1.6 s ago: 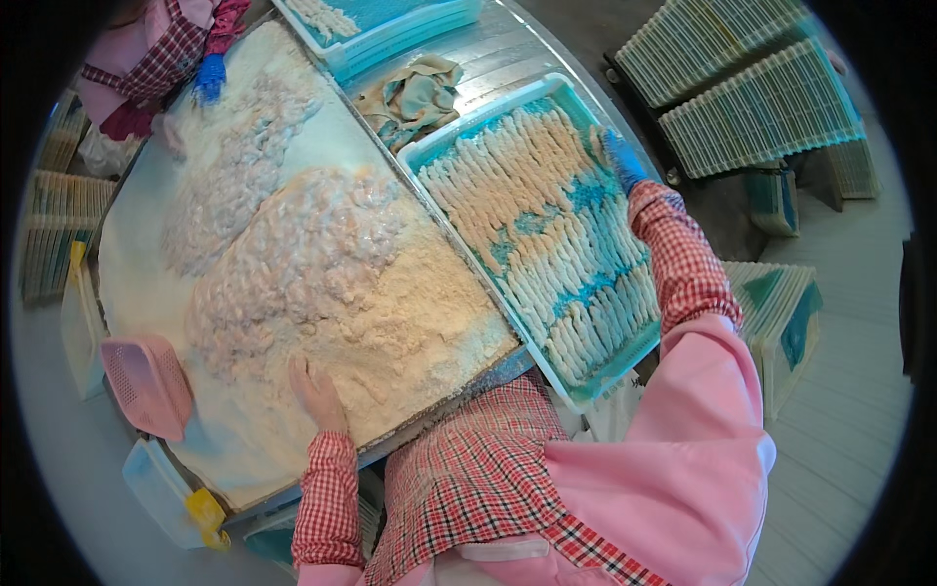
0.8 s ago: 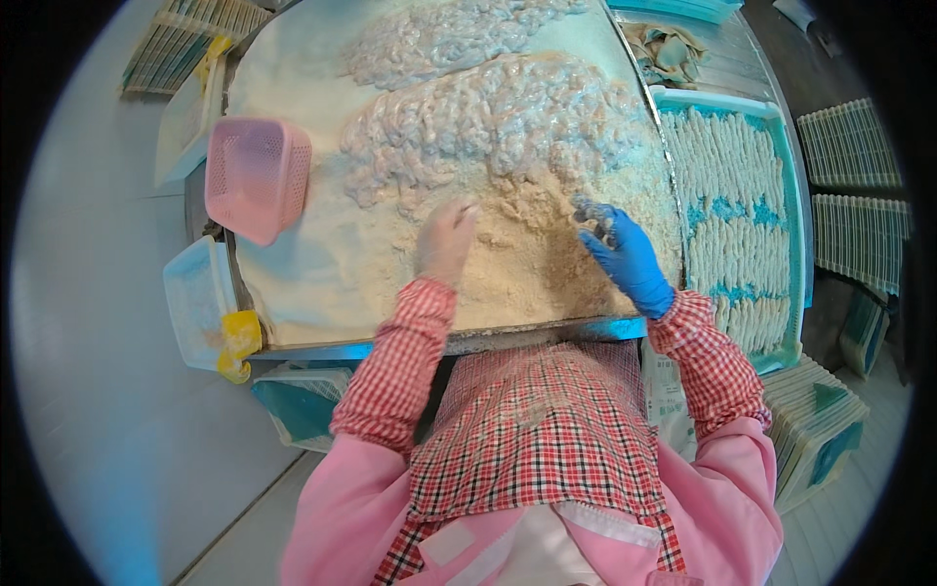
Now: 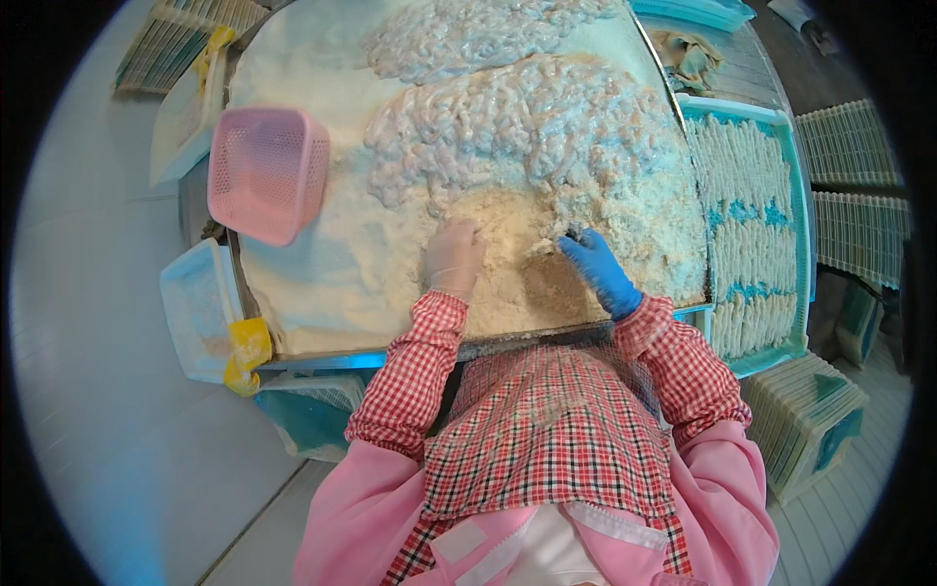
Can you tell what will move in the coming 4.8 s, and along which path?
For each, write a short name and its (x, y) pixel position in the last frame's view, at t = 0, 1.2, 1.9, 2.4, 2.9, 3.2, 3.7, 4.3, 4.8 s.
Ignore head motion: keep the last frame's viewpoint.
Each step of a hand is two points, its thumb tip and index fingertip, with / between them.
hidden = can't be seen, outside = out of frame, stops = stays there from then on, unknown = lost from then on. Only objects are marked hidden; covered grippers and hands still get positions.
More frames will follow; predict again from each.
flour-coated meat strip: hidden (574, 267) (586, 263) (804, 269) (804, 264) (790, 249) hidden hidden hidden
left hand: (484, 234)/(474, 223) (578, 242)/(560, 196) (594, 224)/(572, 181) (515, 250)/(501, 224) (543, 213)/(522, 196) (550, 230)/(544, 225) (500, 262)/(491, 249) (490, 281)/(490, 264) (471, 285)/(461, 271)
right hand: (554, 243)/(551, 242) (592, 244)/(564, 233) (597, 225)/(565, 219) (813, 253)/(802, 251) (813, 257)/(804, 250) (809, 244)/(804, 233) (735, 234)/(727, 214) (563, 259)/(546, 243) (529, 272)/(518, 261)

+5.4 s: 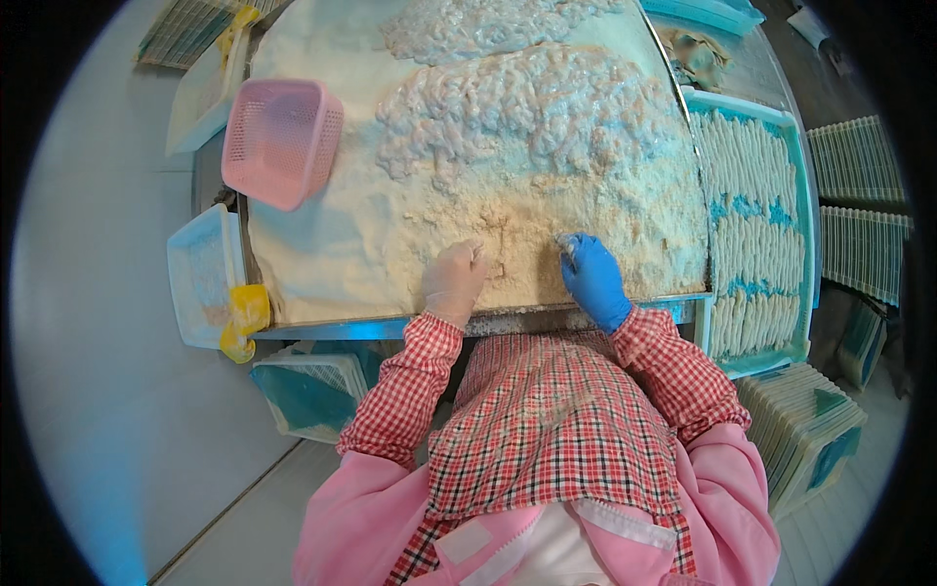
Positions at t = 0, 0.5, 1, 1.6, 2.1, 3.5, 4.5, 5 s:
flour-coated meat strip: hidden (536, 255) (537, 226) (541, 225) (544, 225) (541, 221) (565, 231) (562, 245)
left hand: (496, 262)/(488, 246) (540, 234)/(522, 200) (467, 192)/(454, 174) (472, 282)/(470, 270) (455, 263)/(459, 259) (529, 243)/(521, 221) (532, 253)/(546, 259) (568, 246)/(552, 204)
right hand: (556, 257)/(554, 248) (540, 229)/(521, 227) (547, 244)/(529, 218) (535, 255)/(556, 262) (554, 231)/(543, 230) (564, 211)/(534, 207) (594, 200)/(574, 202) (590, 246)/(556, 224)

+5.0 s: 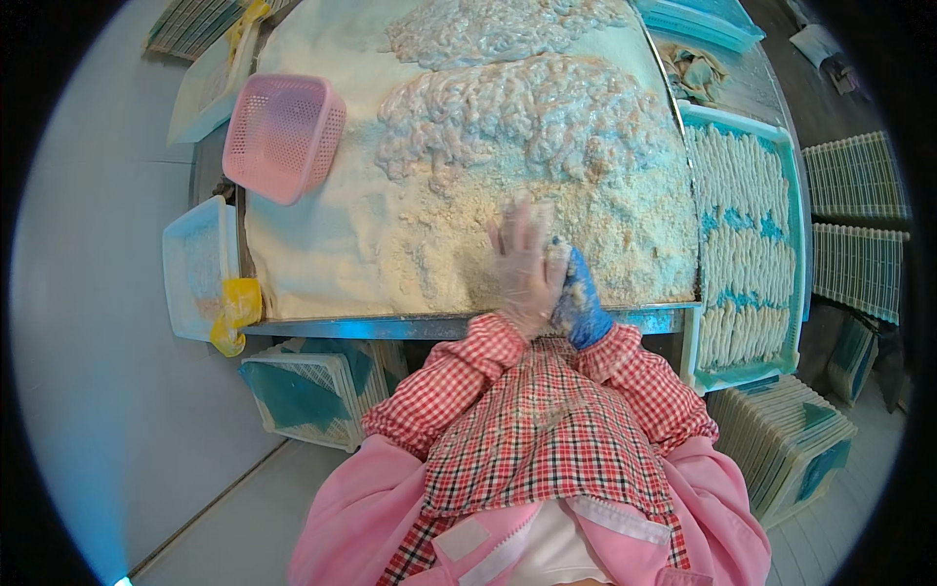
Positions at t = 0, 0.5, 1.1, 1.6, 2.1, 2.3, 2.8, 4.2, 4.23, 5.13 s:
white perforated plastic tray: (811, 466) (811, 466) (811, 466) (811, 466) (811, 466) (811, 466) (811, 466) (802, 467) (803, 464) (813, 491)
blue plastic liner sheet: (821, 469) (821, 469) (821, 469) (821, 469) (821, 469) (821, 469) (821, 469) (815, 466) (816, 464) (818, 493)
flour-coated meat strip: (553, 249) (593, 253) (590, 261) (588, 268) (689, 301) (779, 330) (779, 333) hidden hidden hidden
left hand: (559, 250)/(545, 208) (545, 261)/(543, 228) (584, 241)/(580, 201) (524, 254)/(518, 230) (562, 227)/(553, 189) (529, 233)/(518, 202) (514, 256)/(499, 223) (773, 248)/(780, 246) (773, 250)/(781, 248) (714, 147)/(719, 135)
right hand: (580, 252)/(549, 229) (616, 229)/(596, 237) (594, 250)/(589, 216) (600, 233)/(580, 239) (708, 292)/(687, 281) (786, 325)/(776, 318) (790, 327)/(792, 317) (777, 479)/(773, 471) (778, 479)/(774, 471) (781, 518)/(784, 524)

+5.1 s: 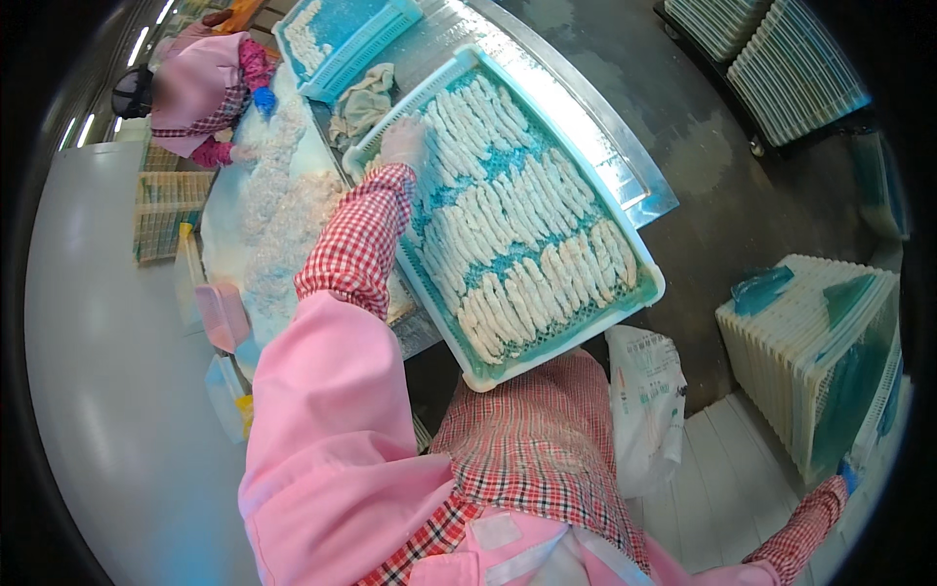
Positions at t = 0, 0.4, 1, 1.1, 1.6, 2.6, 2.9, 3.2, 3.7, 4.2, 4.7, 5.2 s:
white perforated plastic tray: (883, 398) (863, 348) (577, 245) (457, 250) (468, 217) (447, 221) stops
blue plastic liner sheet: (890, 398) (875, 271) (547, 188) (415, 202) (423, 189) (335, 106) (210, 35) (351, 62) (377, 151) (314, 88) outside hidden
left hand: (419, 143)/(421, 126) (505, 175)/(520, 166) (363, 222)/(408, 197) (366, 205)/(388, 188) (399, 210)/(363, 193) (289, 134)/(320, 96) unknown
right hand: (848, 455)/(857, 458) (772, 506)/(781, 488) (610, 458)/(615, 445) (602, 433)/(601, 420) (573, 358)/(613, 359) (516, 195)/(502, 196) (673, 209)/(670, 208) (484, 303)/(570, 270) (445, 262)/(461, 231) (390, 228)/(455, 184) (424, 163)/(550, 156) (719, 310)/(670, 224)

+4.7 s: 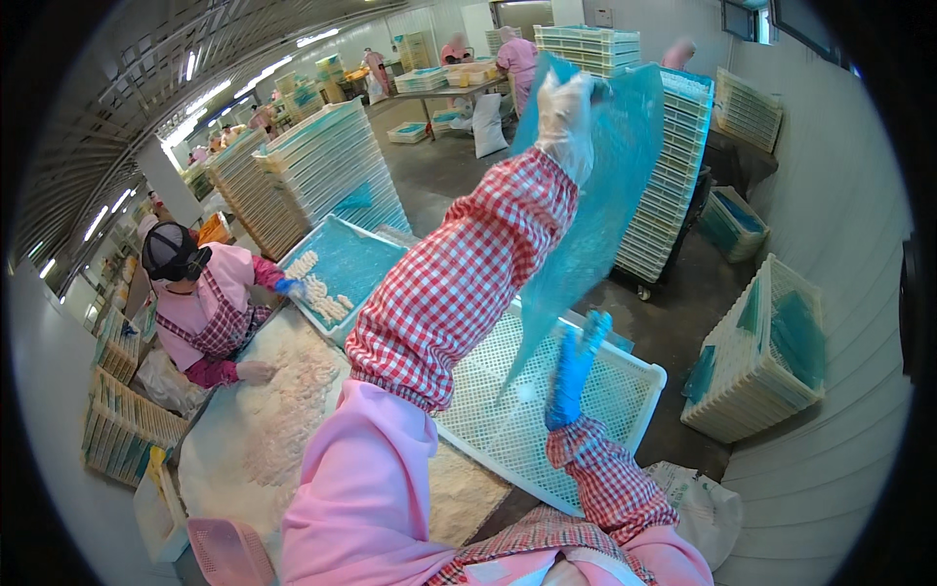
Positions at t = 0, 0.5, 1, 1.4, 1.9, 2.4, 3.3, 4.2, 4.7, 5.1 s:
blue plastic liner sheet: (600, 198) (575, 168) (556, 333) (533, 393) stops
left hand: (586, 67)/(593, 72) (474, 69)/(488, 71) (434, 298)/(432, 296) (406, 344)/(408, 330) (456, 403)/(441, 406) outside (522, 525)/(511, 513) (535, 527)/(533, 512) (447, 531)/(433, 512) (382, 554)/(364, 549)
right hand: (564, 332)/(601, 321) (696, 339)/(657, 326) (655, 416)/(653, 413) (620, 480)/(645, 455) (578, 493)/(573, 472) (539, 555)/(521, 554) (540, 502)/(521, 511) (542, 504)/(528, 512) (488, 502)/(481, 507) (410, 533)/(398, 515)

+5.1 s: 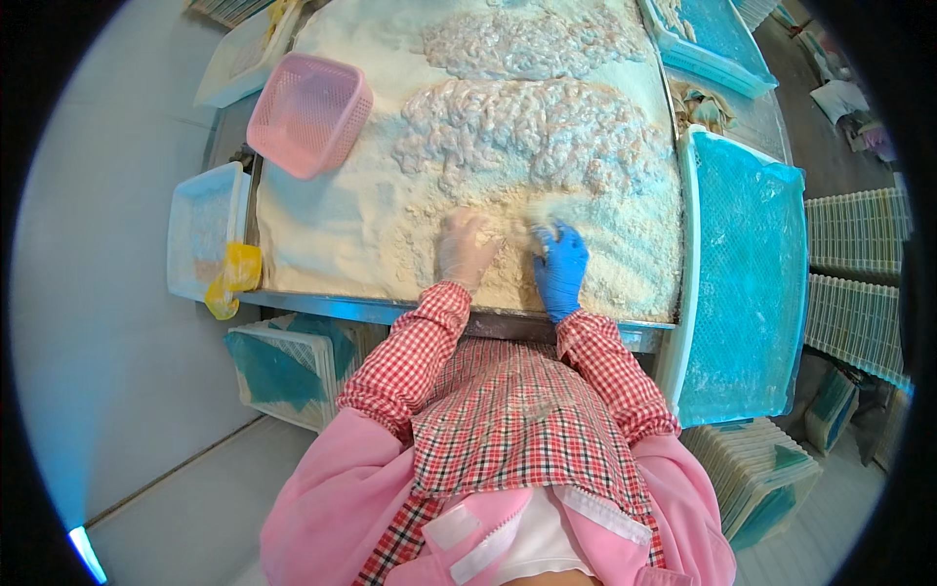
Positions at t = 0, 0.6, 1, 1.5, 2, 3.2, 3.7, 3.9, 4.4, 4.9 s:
flour-coated meat strip: hidden hidden hidden hidden hidden (566, 244) (571, 252) (574, 255) (579, 262) (589, 283)
left hand: (492, 238)/(476, 216) (478, 215)/(476, 209) (484, 214)/(485, 200) (481, 231)/(476, 217) (504, 240)/(492, 228) (562, 253)/(557, 235) (599, 251)/(610, 220) (612, 255)/(615, 218) (587, 244)/(582, 208) (606, 255)/(600, 211)
right hand: (543, 247)/(556, 222) (534, 247)/(540, 214) (502, 265)/(491, 246) (600, 216)/(586, 210) (610, 236)/(599, 231) (591, 231)/(561, 220) (604, 266)/(609, 232) (605, 264)/(599, 241) (607, 252)/(588, 235) (616, 256)/(594, 235)

